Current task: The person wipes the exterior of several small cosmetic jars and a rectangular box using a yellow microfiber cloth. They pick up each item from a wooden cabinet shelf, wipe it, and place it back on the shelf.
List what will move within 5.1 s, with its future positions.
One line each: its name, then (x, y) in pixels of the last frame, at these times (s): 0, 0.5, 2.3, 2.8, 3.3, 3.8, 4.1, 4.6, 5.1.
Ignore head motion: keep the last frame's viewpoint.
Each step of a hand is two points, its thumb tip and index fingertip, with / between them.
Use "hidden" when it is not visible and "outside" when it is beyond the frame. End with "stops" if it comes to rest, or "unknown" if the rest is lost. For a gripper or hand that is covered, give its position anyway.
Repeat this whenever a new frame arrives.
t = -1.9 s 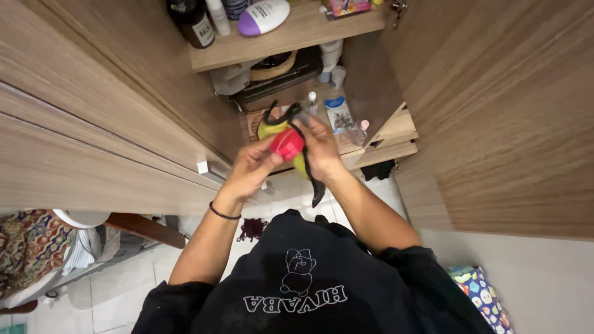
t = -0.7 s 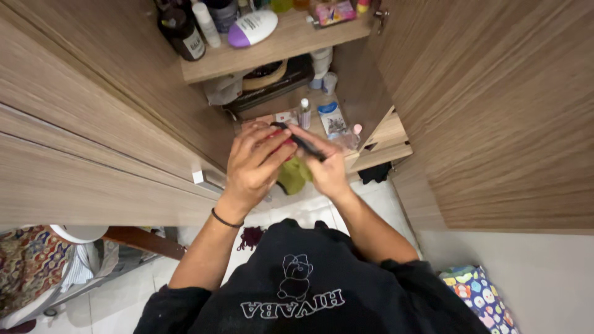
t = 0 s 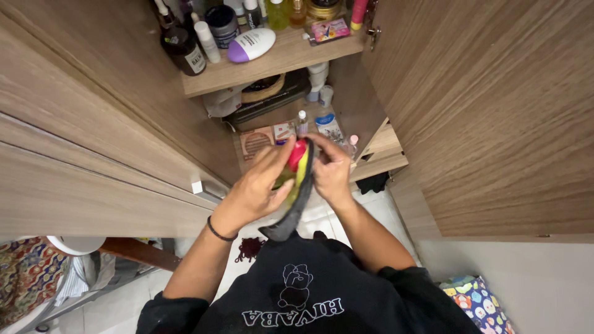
yellow and gray microfiber cloth: (297, 188) (285, 183) (249, 184) (248, 178) (250, 163) (311, 183) (323, 194) (337, 185) (354, 182)
small red jar: (296, 154) (277, 157) hidden hidden hidden hidden hidden hidden hidden
peach rectangular box: (257, 142) (257, 142) (257, 142) (257, 142) (257, 142) (257, 142) (257, 142) (257, 142) (275, 135)
left hand: (289, 179)/(292, 138) (278, 167)/(278, 139) (243, 164)/(243, 160) (233, 171)/(233, 171) (236, 157)/(235, 150) (305, 172)/(311, 161) (321, 182)/(322, 174) (295, 157)/(294, 143) (283, 147)/(251, 140)
right hand: (298, 157)/(301, 135) (295, 161)/(291, 139) outside unknown

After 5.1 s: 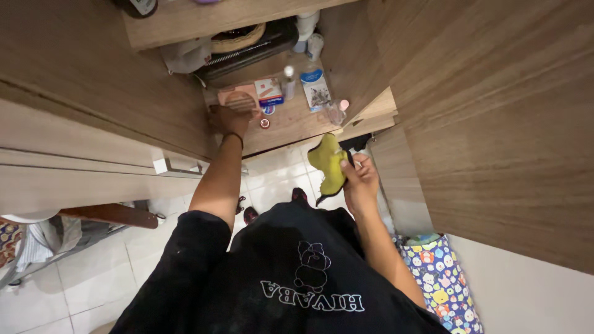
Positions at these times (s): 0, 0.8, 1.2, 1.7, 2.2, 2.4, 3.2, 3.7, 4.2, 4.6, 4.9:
yellow and gray microfiber cloth: (329, 164) (257, 150) (241, 170) (215, 155) (229, 175) (243, 168) (251, 169) (243, 171) (250, 176) (261, 162) (252, 162)
peach rectangular box: (239, 100) (239, 118) (227, 123) (216, 136) (203, 150) (191, 143) (205, 132) (197, 161) (218, 136) (221, 139) (205, 121)
left hand: (250, 113)/(212, 106) (209, 152)/(230, 134) (180, 159)/(207, 134) (198, 162)/(198, 148) (164, 175)/(185, 148) (124, 169)/(166, 137) (144, 155)/(176, 126) (202, 202)/(164, 123) (238, 156)/(191, 114) (200, 170)/(168, 119) (167, 151)/(164, 113)
right hand: (344, 163)/(351, 157) (239, 197)/(235, 155) (224, 219)/(210, 174) (223, 185)/(194, 136) (232, 142)/(224, 106) (246, 160)/(235, 142) (262, 153)/(248, 136) (237, 186)/(227, 185) (255, 158)/(242, 137) (265, 124)/(263, 118) (233, 202)/(219, 169)

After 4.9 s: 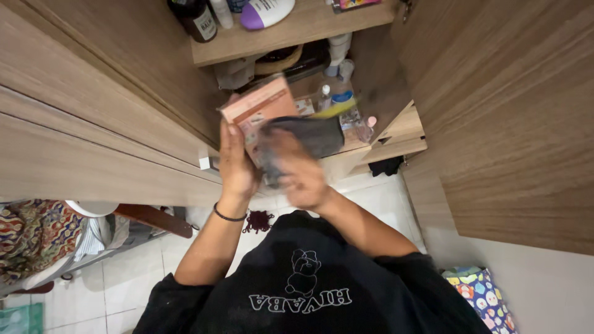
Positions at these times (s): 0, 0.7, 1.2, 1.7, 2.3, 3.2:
yellow and gray microfiber cloth: (304, 137) (294, 119) (296, 122) (299, 188) (246, 124) (257, 145)
peach rectangular box: (261, 116) (254, 130) (246, 112) (290, 132) (246, 138) outside
left hand: (236, 126)/(235, 99) (242, 139)/(249, 108) (212, 145)/(212, 110) (294, 167)/(274, 140) (272, 160)/(188, 103) outside
right hand: (282, 176)/(273, 146) (282, 136)/(285, 101) (290, 130)/(301, 104) (284, 128)/(270, 123) (235, 107)/(228, 103) outside

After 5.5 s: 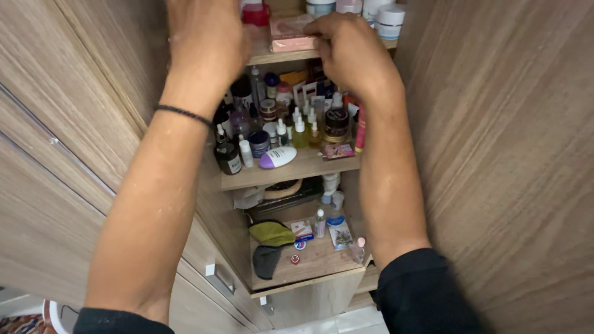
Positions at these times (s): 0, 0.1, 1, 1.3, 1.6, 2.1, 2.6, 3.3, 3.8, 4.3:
peach rectangular box: (293, 33) (291, 34) (269, 27) outside outside outside (353, 6) (268, 23) (250, 11) (264, 17)
flat round gold tin: (284, 6) (284, 6) (284, 6) (284, 6) (284, 6) (312, 16) (322, 39) (264, 99) (170, 154) hidden
right hand: (316, 42)/(310, 29) (316, 41)/(308, 28) (292, 41)/(293, 17) (355, 3)/outside outside outside outside (307, 38)/(299, 13) (263, 18)/(257, 1) (277, 71)/(261, 51)

